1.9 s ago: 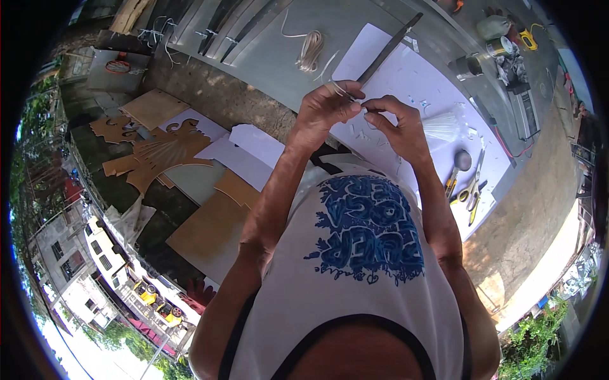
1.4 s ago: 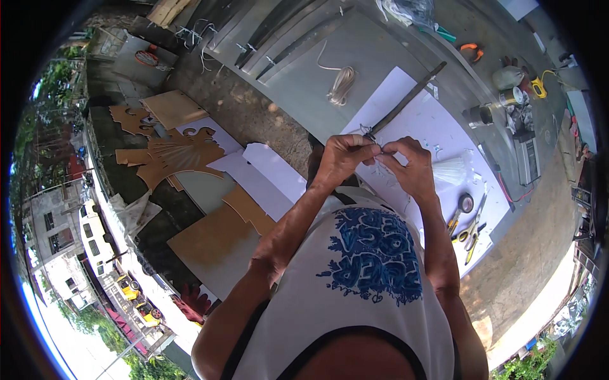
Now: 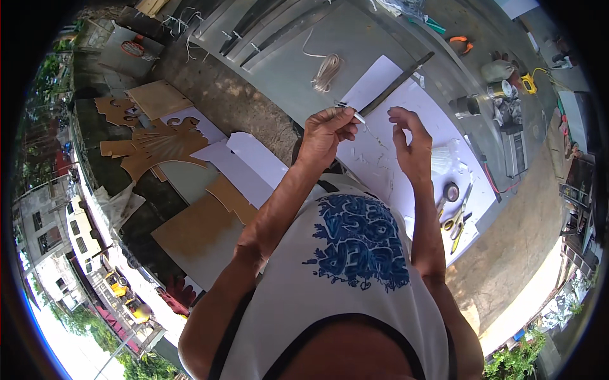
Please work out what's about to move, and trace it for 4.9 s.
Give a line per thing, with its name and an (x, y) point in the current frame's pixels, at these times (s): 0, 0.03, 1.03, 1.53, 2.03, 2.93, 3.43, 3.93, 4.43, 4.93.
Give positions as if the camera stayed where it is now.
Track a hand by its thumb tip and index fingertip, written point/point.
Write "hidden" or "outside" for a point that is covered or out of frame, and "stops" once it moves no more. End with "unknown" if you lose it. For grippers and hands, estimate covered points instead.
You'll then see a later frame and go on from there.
thin white wire: (358, 116) (359, 118) (354, 137) (341, 139) (340, 137) (351, 134) (351, 132) (358, 127) (365, 120) (364, 120)
left hand: (349, 111)/(353, 116) (350, 113)/(354, 117) (319, 155)/(321, 150) (316, 152)/(318, 142) (322, 153)/(323, 136) (340, 138)/(339, 134) (338, 136)/(337, 134) (342, 132)/(338, 136) (343, 131)/(342, 136) (338, 135)/(335, 142)
right hand: (395, 127)/(396, 112) (388, 131)/(390, 114) (380, 129)/(382, 128) (361, 124)/(366, 125) (361, 127)/(367, 128) (383, 129)/(380, 120) (376, 124)/(379, 126) (400, 121)/(394, 115) (412, 95)/(407, 89) (423, 84)/(422, 80)

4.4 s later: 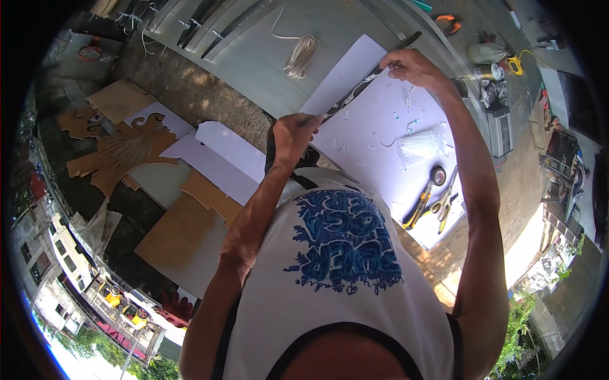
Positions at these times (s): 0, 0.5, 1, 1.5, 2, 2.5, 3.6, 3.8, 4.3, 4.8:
thin white wire: (341, 104) (340, 104) (345, 103) (338, 106) (330, 113) (323, 120) stops
left hand: (318, 118)/(317, 122) (313, 123)/(310, 129) (313, 125)/(312, 131) (313, 124)/(312, 130) (316, 124)/(314, 129) (316, 129)/(309, 122) (300, 150)/(310, 131) (306, 145)/(316, 125) stops
right hand: (392, 75)/(385, 68) (404, 63)/(403, 59) (408, 54)/(404, 48) (410, 69)/(396, 56) (338, 116)/(335, 103) (334, 118)/(335, 116) (334, 118)/(335, 115) (333, 119)/(334, 114) (337, 124)/(337, 117) (340, 122)/(339, 117)

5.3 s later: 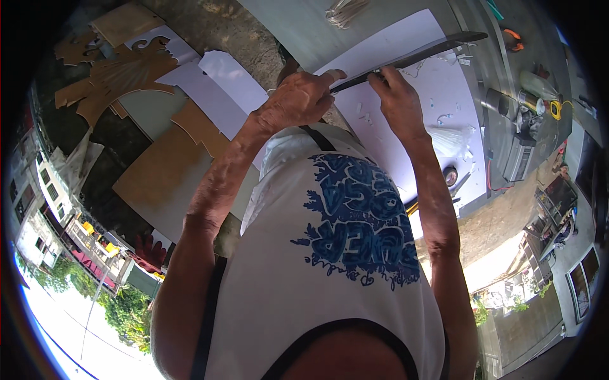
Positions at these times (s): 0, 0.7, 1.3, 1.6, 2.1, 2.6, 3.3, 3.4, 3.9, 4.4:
thin white wire: (352, 83) (362, 79) (371, 72) (366, 70) (372, 68) (372, 70) stops
scissors with cream handles: (457, 188) (457, 188) (457, 188) (457, 188) (456, 192) (443, 168) (384, 99) (385, 98) (384, 109) (362, 160)
left hand: (327, 95)/(341, 76) (334, 98)/(342, 89) (339, 98)/(345, 88) (341, 96)/(348, 83) (342, 97)/(346, 71) (347, 94)/(347, 76) (355, 92)/(351, 78) stops
right hand: (381, 90)/(375, 77) (380, 90)/(375, 79) (402, 110)/(406, 103) (441, 195)/(450, 196) (438, 194)/(451, 194) (444, 169)/(443, 157) (413, 107)/(408, 94) (415, 106)/(411, 92) (407, 116)/(403, 106) (392, 162)/(388, 136)

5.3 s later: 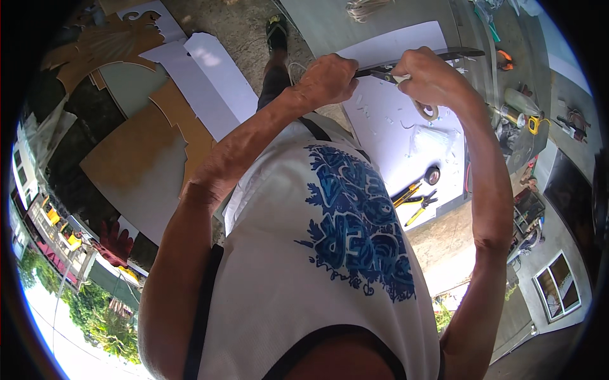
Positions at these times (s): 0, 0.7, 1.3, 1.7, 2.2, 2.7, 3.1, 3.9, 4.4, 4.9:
thin white wire: (366, 71) (364, 71) (362, 70) (364, 70) (365, 70) (368, 68) (374, 67) (382, 69) (376, 91) (370, 92)
scissors with cream handles: (398, 80) (391, 76) (393, 78) (396, 77) (399, 79) (408, 79) (415, 88) (446, 120) stops
left hand: (354, 81)/(349, 71) (355, 80)/(350, 71) (352, 79)/(348, 69) (353, 78)/(348, 69) (353, 80)/(348, 69) (354, 78)/(348, 68) (353, 81)/(347, 68) (373, 88)/(371, 88) (377, 88)/(373, 97) (370, 94)/(367, 99)
right hand: (412, 81)/(407, 80) (404, 73)/(405, 69) (405, 69)/(403, 68) (404, 71)/(401, 64) (402, 74)/(402, 65) (415, 77)/(416, 68) (421, 92)/(424, 85) (403, 70)/(400, 62) (385, 102)/(387, 91) (376, 87)/(375, 85)

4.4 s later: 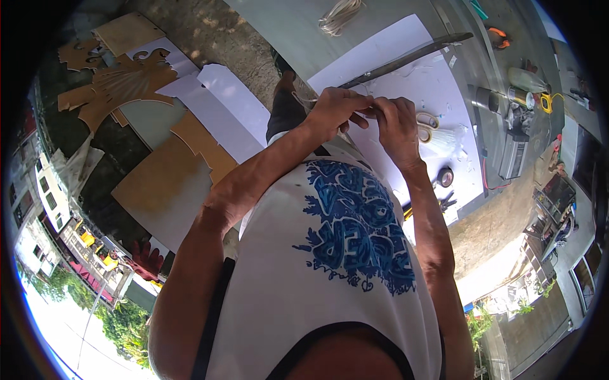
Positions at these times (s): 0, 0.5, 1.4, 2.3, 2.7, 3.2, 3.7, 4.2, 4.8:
thin white wire: (369, 101) (365, 103) (370, 105) (368, 79) stops
left hand: (369, 98)/(369, 107) (365, 105)/(364, 110) (369, 104)/(368, 110) (344, 98)/(351, 86) (347, 103)/(358, 86) (353, 102)/(362, 84) (352, 101)/(361, 84) (353, 99)/(356, 87) (351, 102)/(356, 88)
right hand: (380, 111)/(377, 99) (370, 96)/(370, 95) (387, 115)/(388, 96) (386, 77)/(384, 71) (386, 75)/(385, 71) (384, 77)/(382, 72) (397, 83)/(386, 74) (404, 81)/(389, 73) (403, 74)/(385, 67)

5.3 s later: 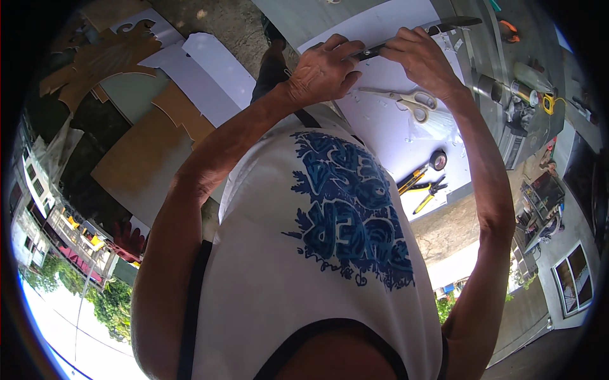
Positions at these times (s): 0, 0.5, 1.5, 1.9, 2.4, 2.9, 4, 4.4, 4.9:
thin white wire: (367, 53) (368, 51) (362, 52) (362, 54) (366, 54) (364, 54) (392, 79) (393, 74) (385, 72)
left hand: (354, 73)/(352, 62) (355, 75)/(350, 64) (334, 59)/(338, 39) (334, 76)/(337, 54) (340, 72)/(342, 58) (340, 70)/(342, 58) (386, 87)/(383, 91) (392, 72)/(389, 80) (387, 79)/(384, 85)
right hand: (400, 59)/(385, 51) (396, 59)/(382, 51) (391, 54)/(380, 46) (409, 59)/(393, 46) (404, 64)/(389, 54) (394, 63)/(394, 68) (402, 71)/(406, 68) (399, 92)/(398, 82) (400, 78)/(397, 73)

